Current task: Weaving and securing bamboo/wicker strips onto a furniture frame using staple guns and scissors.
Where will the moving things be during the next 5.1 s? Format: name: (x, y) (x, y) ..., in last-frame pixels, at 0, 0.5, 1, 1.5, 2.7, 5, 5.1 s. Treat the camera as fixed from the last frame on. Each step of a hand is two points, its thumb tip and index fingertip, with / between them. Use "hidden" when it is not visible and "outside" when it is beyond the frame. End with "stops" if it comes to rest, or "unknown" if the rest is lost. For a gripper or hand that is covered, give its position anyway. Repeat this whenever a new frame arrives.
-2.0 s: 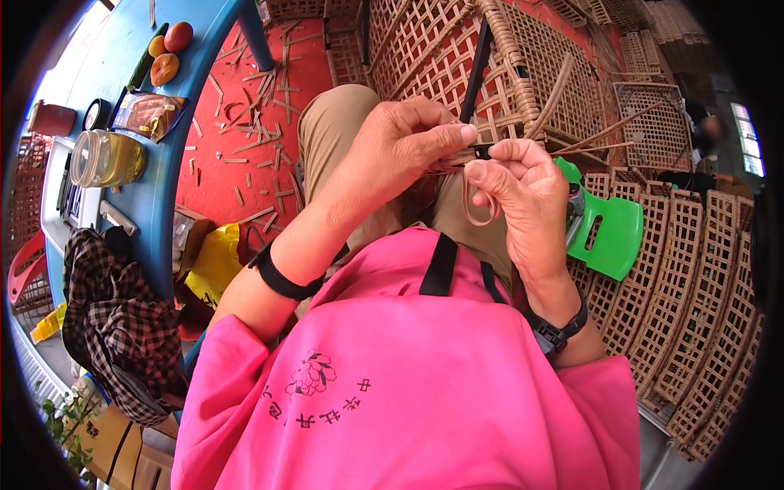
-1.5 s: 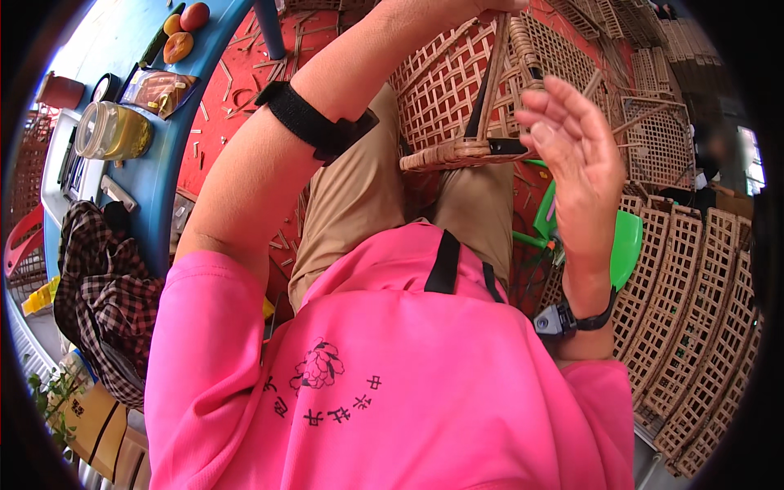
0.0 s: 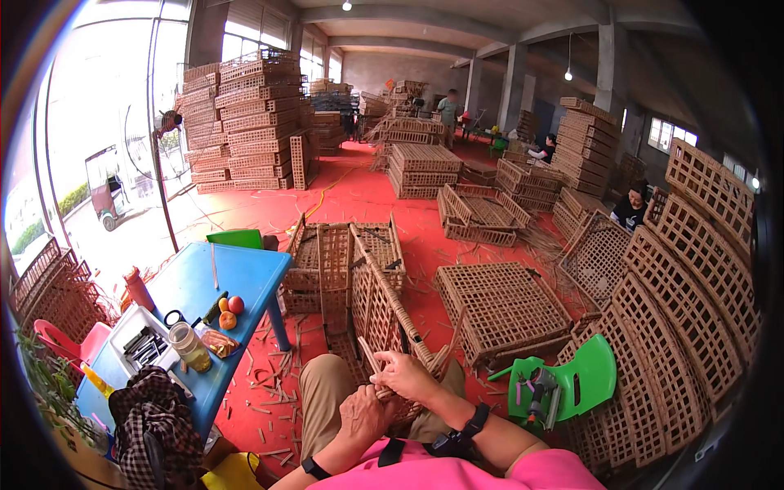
woven wicker furniture frame: (377, 306) (374, 303) (376, 304) (382, 304) (405, 292) (400, 336) (401, 336)
doubled wicker strip: (371, 359) (370, 355) (348, 350) (347, 352) (378, 306) (377, 318) (378, 317)
left hand: (395, 402)/(375, 393) (390, 403)/(372, 396) (389, 410)/(370, 405) (384, 421)/(384, 412) (389, 383)/(382, 368) (385, 390)/(372, 380) (385, 390)/(371, 383)
right hand: (371, 378)/(375, 357) (366, 366)/(363, 373) (350, 366)/(355, 378) (355, 375)/(357, 375) (383, 324)/(392, 334) (375, 322)/(375, 332) (374, 323)/(375, 332)

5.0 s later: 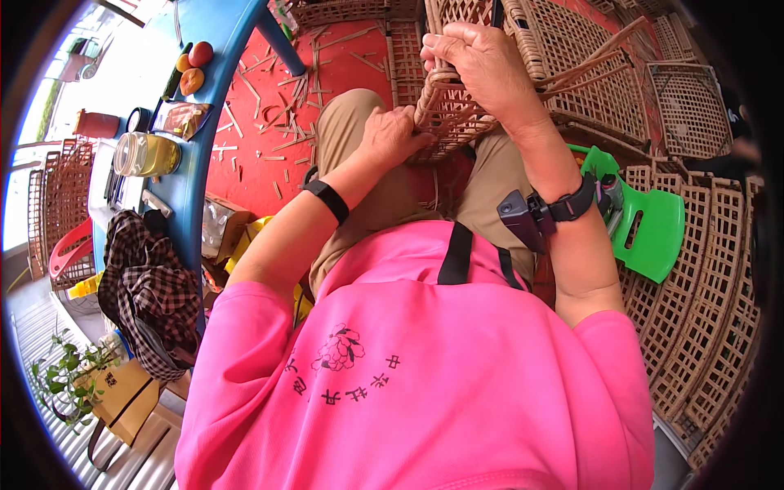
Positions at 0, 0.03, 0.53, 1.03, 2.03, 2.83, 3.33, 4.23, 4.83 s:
woven wicker furniture frame: (472, 67) (473, 67) (469, 68) (462, 25) (431, 11) outside (463, 28) (497, 26) (491, 57)
doubled wicker strip: (434, 31) (436, 30) (435, 35) (443, 20) (443, 25) (453, 157) stops
left hand: (432, 141)/(414, 123) (432, 140)/(412, 126) (421, 139)/(414, 125) (456, 135)/(435, 92) (443, 57)/(455, 72) (418, 112)/(434, 134) (417, 173)/(432, 177) (419, 179)/(434, 179) (398, 149)/(399, 154)
right hand: (432, 40)/(431, 55) (431, 41)/(431, 56) (429, 41)/(431, 56) outside outside outside (501, 6)/outside (547, 61)/(561, 23) (543, 26)/(554, 26)

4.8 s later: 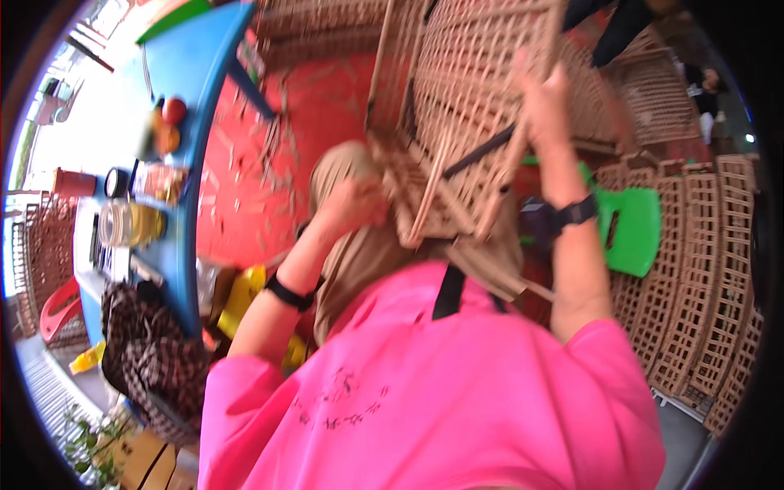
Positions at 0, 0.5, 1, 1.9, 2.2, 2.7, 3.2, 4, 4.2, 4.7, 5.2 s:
woven wicker furniture frame: (466, 98) (467, 155) (462, 155) (455, 163) (464, 167) (460, 170) (467, 157) (472, 150) (479, 148) (469, 157) (467, 152)
doubled wicker strip: (432, 184) (432, 184) (395, 192) (366, 192) (379, 209) (391, 212) (401, 202) (405, 201) (406, 201) (408, 200) (410, 192)
pink-handled snips: hidden hidden (564, 204) (564, 204) (564, 200) (589, 168) (552, 178) (397, 167) (413, 154) (458, 244) (450, 242)
left hand: (381, 198)/(382, 202) (408, 204)/(414, 209) (415, 208)/(407, 220) (393, 213)/(390, 218) (399, 213)/(394, 214) (404, 212)/(397, 217) (413, 208)/(407, 214) (410, 204)/(409, 193) (405, 198)/(406, 193) (410, 198)/(410, 209) (407, 192)/(408, 202)
right hand: (515, 61)/(525, 57) (515, 66)/(526, 44) (563, 167)/(574, 153) (564, 212)/(567, 209) (556, 205)/(562, 202) (588, 180)/(586, 175) (580, 217)/(566, 193) (405, 205)/(389, 192) (428, 194)/(405, 190) (469, 236)/(476, 276) (456, 234)/(477, 272)

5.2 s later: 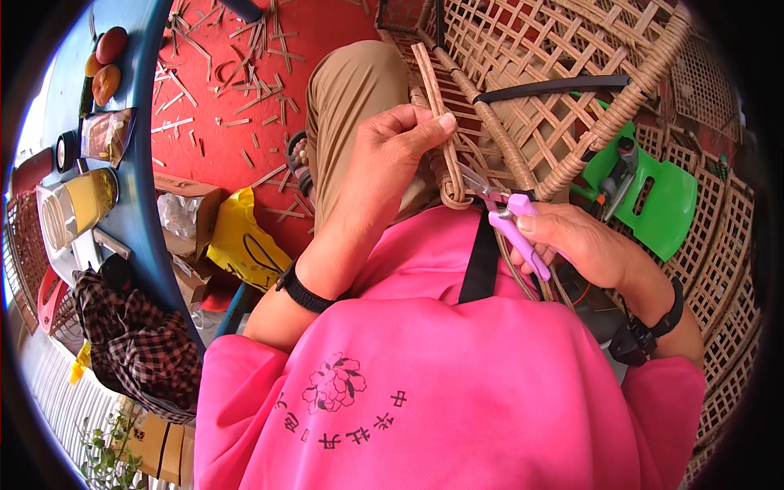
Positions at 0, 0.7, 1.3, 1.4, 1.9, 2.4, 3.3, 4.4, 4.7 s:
woven wicker furniture frame: (533, 80) (535, 78) (530, 84) (534, 69) (534, 69) (553, 54) (558, 22) (533, 96) (535, 96)
doubled wicker strip: (439, 110) (448, 116) (446, 109) (428, 93) hidden hidden hidden hidden hidden
pink-handled snips: (506, 211) (499, 209) (499, 207) (502, 205) (645, 172) (606, 140) stops
pointed metal weaving tool: hidden hidden hidden hidden hidden hidden (620, 181) (649, 197) (672, 199)
left hand: (447, 122)/(447, 135) (458, 129)/(455, 145) (456, 119)/(454, 136) (433, 95)/(443, 111) (409, 127)/(403, 118) (456, 178)/(444, 160) (420, 178)/(412, 191) (411, 193)/(414, 192) (436, 208)/(442, 198)
right hand: (520, 206)/(531, 255) (510, 227)/(528, 256) (500, 244)/(525, 234) (503, 244)/(520, 235) (628, 174)/(623, 155) (591, 143)/(611, 142) (601, 160)/(608, 165) (637, 200)/(635, 200) (671, 206)/(670, 194)

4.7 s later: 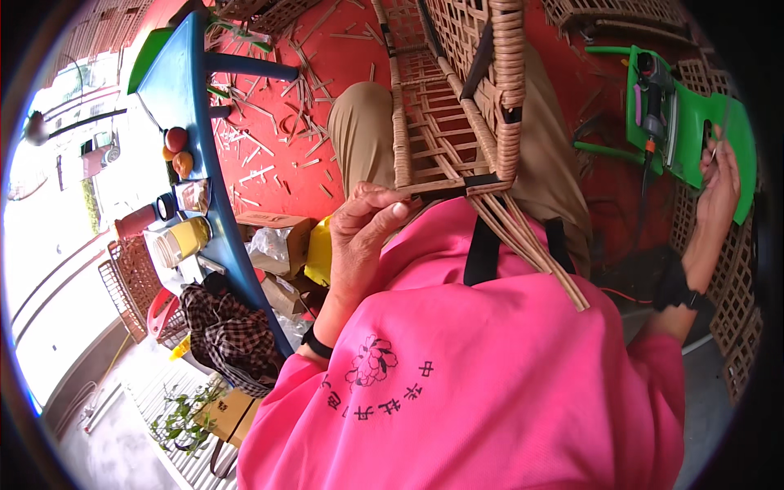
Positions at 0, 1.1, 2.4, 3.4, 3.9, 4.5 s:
pointed metal weaving tool: (719, 135) (440, 176) (411, 206) (410, 190) stops
left hand: (401, 210)/(405, 201) (422, 231)/(421, 210) (418, 222)/(413, 206) (395, 192)/(396, 196) (402, 197)/(411, 201) (405, 191)/(412, 195)
right hand: (720, 144)/(717, 129) (494, 167)/(462, 152) (447, 242)/(445, 232) (462, 194)/(455, 191) (473, 190)/(460, 189) (469, 183)/(461, 182)

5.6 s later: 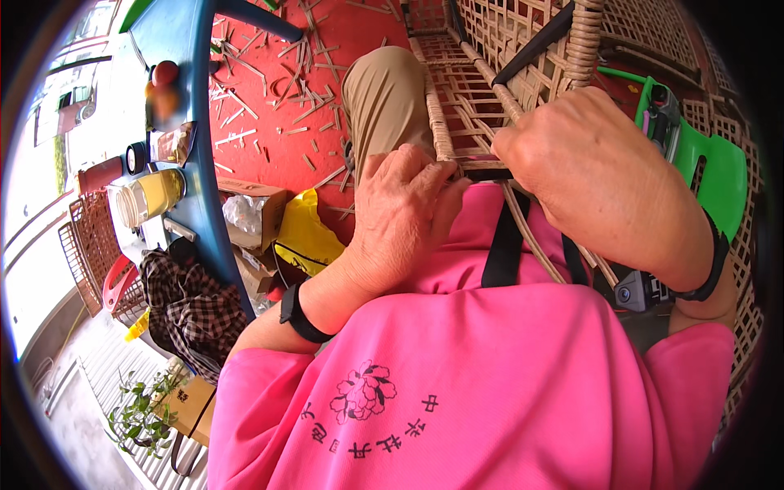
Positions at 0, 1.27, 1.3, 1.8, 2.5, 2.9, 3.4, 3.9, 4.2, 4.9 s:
woven wicker furniture frame: (514, 61) (509, 63) (510, 63) (507, 65) (510, 68) (501, 51) (500, 52) (499, 51) (497, 50) (505, 50)
pointed metal weaving tool: (483, 157) (492, 145) (493, 144) (493, 147) (532, 88) (470, 102) (456, 110) (454, 107) (453, 105) (524, 102)
left hand: (456, 185)/(454, 168) (456, 179)/(447, 164) (455, 179)/(447, 164) (452, 169)/(431, 162) (438, 154)/(442, 144) (459, 166)/(445, 132) (450, 163)/(441, 143) (447, 143)/(454, 162) (457, 158)/(464, 177) (446, 133)/(471, 153)
right hand: (544, 162)/(533, 160) (538, 138)/(526, 133) (539, 135)/(527, 132) (539, 136)/(526, 131) (558, 150)/(552, 107) (493, 169)/(494, 123) (475, 176)/(475, 127) (471, 160)/(473, 130) (469, 149)/(474, 131) (570, 168)/(549, 133)

